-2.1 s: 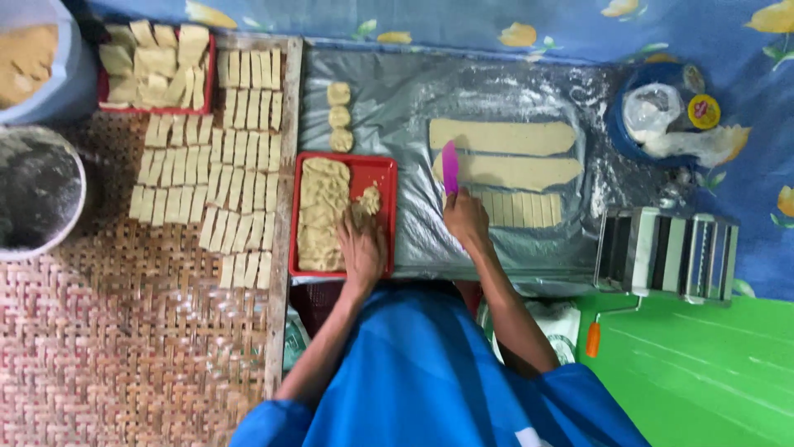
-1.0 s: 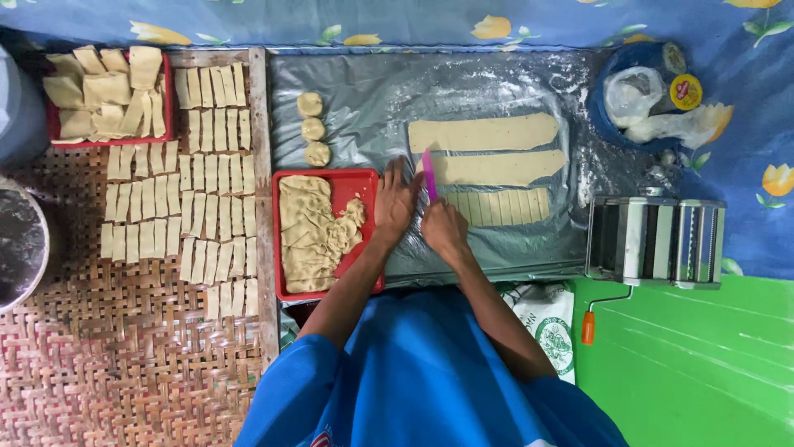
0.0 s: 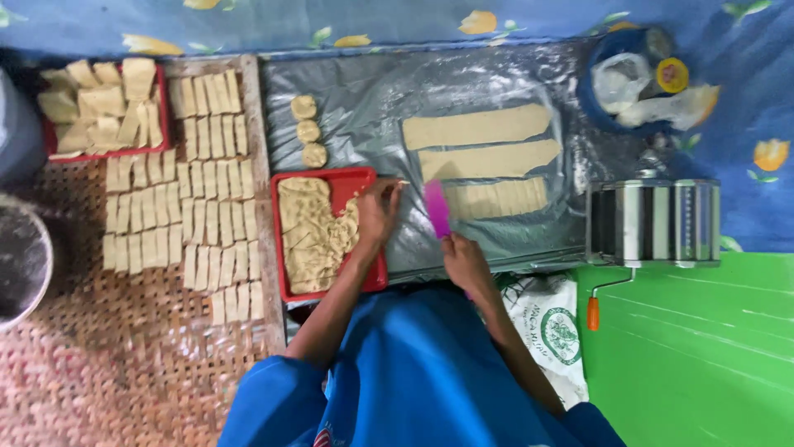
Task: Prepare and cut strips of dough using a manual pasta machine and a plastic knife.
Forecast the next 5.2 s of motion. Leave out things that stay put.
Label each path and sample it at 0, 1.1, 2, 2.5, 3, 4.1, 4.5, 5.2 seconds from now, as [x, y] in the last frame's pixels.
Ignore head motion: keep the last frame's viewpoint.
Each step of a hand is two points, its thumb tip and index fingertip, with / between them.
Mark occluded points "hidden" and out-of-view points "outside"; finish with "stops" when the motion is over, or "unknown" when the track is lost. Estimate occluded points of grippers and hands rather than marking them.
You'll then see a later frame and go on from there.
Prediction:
pink plastic knife: [439, 217] [424, 241] [451, 206] [448, 153] [442, 163] [447, 170] stops
left hand: [403, 186]/[404, 184] [367, 232]/[358, 234] [367, 229]/[362, 235] [429, 168]/[430, 153] [431, 169]/[435, 147] [436, 174]/[435, 147] [439, 176]/[437, 148] [435, 183]/[436, 154]
right hand: [444, 248]/[444, 257] [429, 264]/[427, 272] [447, 230]/[450, 239] [448, 177]/[453, 178] [437, 197]/[434, 205] [442, 198]/[448, 199] stops

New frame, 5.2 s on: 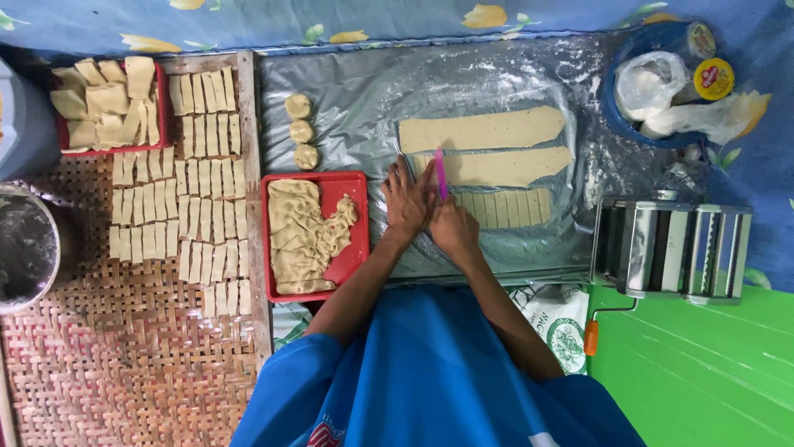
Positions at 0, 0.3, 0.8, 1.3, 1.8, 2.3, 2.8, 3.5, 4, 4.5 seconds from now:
pink plastic knife: [442, 180] [441, 181] [445, 197] [445, 198] [443, 182] [449, 207] [456, 189] [451, 182] [450, 183] [453, 204]
right hand: [439, 207]/[445, 210] [440, 209]/[445, 211] [441, 230]/[445, 235] [440, 226]/[447, 233] [441, 207]/[447, 211] [446, 232]/[450, 240] [455, 212]/[460, 218] [451, 206]/[455, 210] [444, 209]/[451, 216] [451, 228]/[454, 240]

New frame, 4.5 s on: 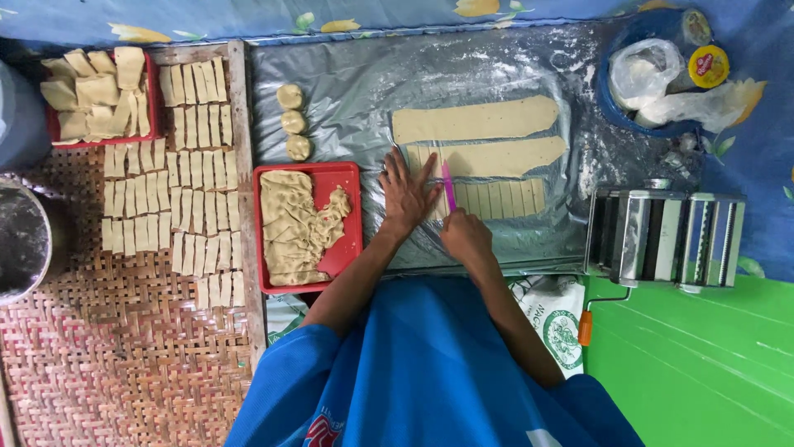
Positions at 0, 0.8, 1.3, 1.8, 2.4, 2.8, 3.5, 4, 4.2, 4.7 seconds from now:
pink plastic knife: [449, 192] [447, 173] [451, 193] [459, 171] [454, 168] [454, 178] [453, 174] [462, 170] stops
left hand: [441, 186]/[434, 154] [440, 187]/[424, 149] [443, 189]/[420, 147] [450, 184]/[445, 151] [451, 187]/[445, 154] [447, 188]/[445, 156] [447, 188]/[446, 155] stops
right hand: [446, 217]/[450, 229] [445, 198]/[450, 207] [448, 217]/[454, 227] [457, 195]/[461, 202] [450, 193]/[456, 199] [449, 204]/[454, 211] [448, 200]/[453, 207] [462, 194]/[466, 198] [462, 192]/[468, 196] [454, 194]/[460, 198]

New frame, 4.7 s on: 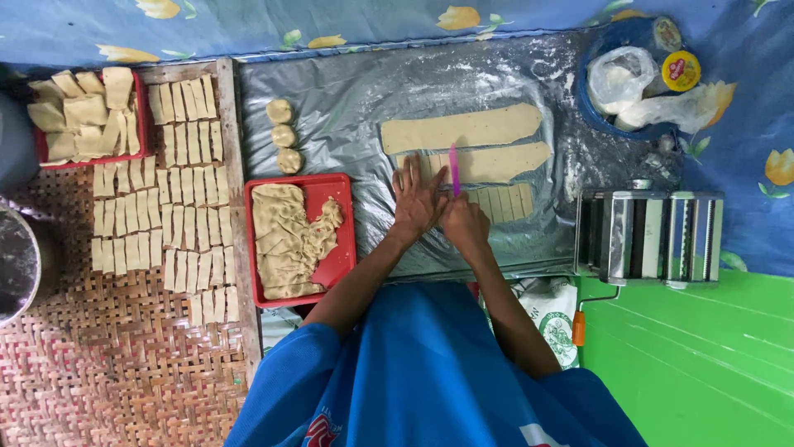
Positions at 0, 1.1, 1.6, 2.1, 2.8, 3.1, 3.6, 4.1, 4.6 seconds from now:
pink plastic knife: [455, 176] [462, 206] [458, 184] [468, 180] [467, 180] [467, 188] [472, 213] [475, 178] [476, 182]
left hand: [446, 201]/[446, 168] [449, 203]/[446, 173] [450, 203]/[448, 174] [451, 198]/[451, 171] [458, 200]/[458, 170] [458, 200]/[458, 171] [460, 200]/[457, 173] [461, 202]/[460, 174] [463, 204]/[466, 174]
right hand: [449, 203]/[456, 207] [459, 229]/[467, 239] [452, 211]/[460, 217] [467, 202]/[471, 209] [465, 201]/[470, 210] [468, 209]/[471, 218] [474, 233]/[479, 244] [473, 202]/[476, 211] [480, 199]/[482, 204]

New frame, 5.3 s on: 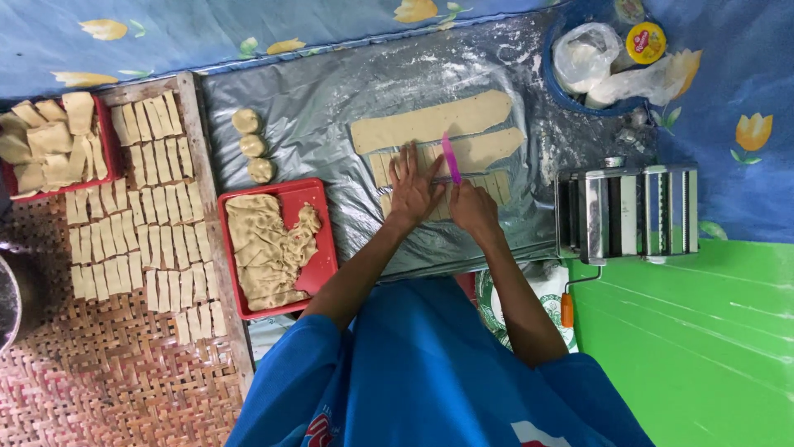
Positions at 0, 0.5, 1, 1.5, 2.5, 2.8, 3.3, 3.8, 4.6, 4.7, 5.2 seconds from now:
pink plastic knife: [452, 165] [453, 177] [456, 184] [451, 145] [444, 171] [445, 168] [447, 169] [444, 169] [454, 200] stops
left hand: [444, 187]/[443, 157] [445, 184]/[441, 158] [427, 185]/[421, 159] [422, 193]/[415, 169] [439, 190]/[431, 159] [442, 190]/[433, 159] [443, 192]/[435, 162] [439, 190]/[434, 164] [443, 198]/[438, 173] stops
right hand: [458, 184]/[462, 187] [457, 194]/[462, 206] [459, 200]/[464, 211] [451, 165]/[455, 178] [446, 194]/[452, 199] [448, 192]/[451, 197] [449, 194]/[452, 199] [446, 191]/[449, 202] [454, 221]/[461, 228] stops

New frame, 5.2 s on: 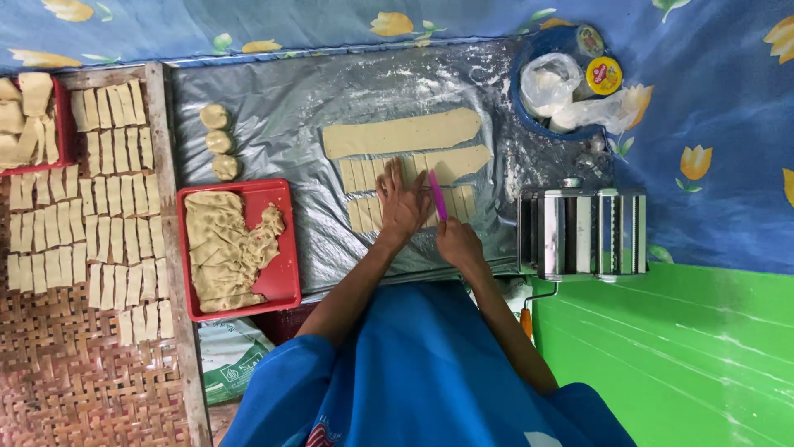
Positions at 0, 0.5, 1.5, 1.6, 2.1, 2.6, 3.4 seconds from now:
pink plastic knife: [439, 201] [438, 195] [435, 172] stops
right hand: [440, 221]/[444, 226] [437, 214]/[440, 223] [432, 189]/[437, 201] [434, 188]/[436, 199] [442, 188]/[447, 195] stops

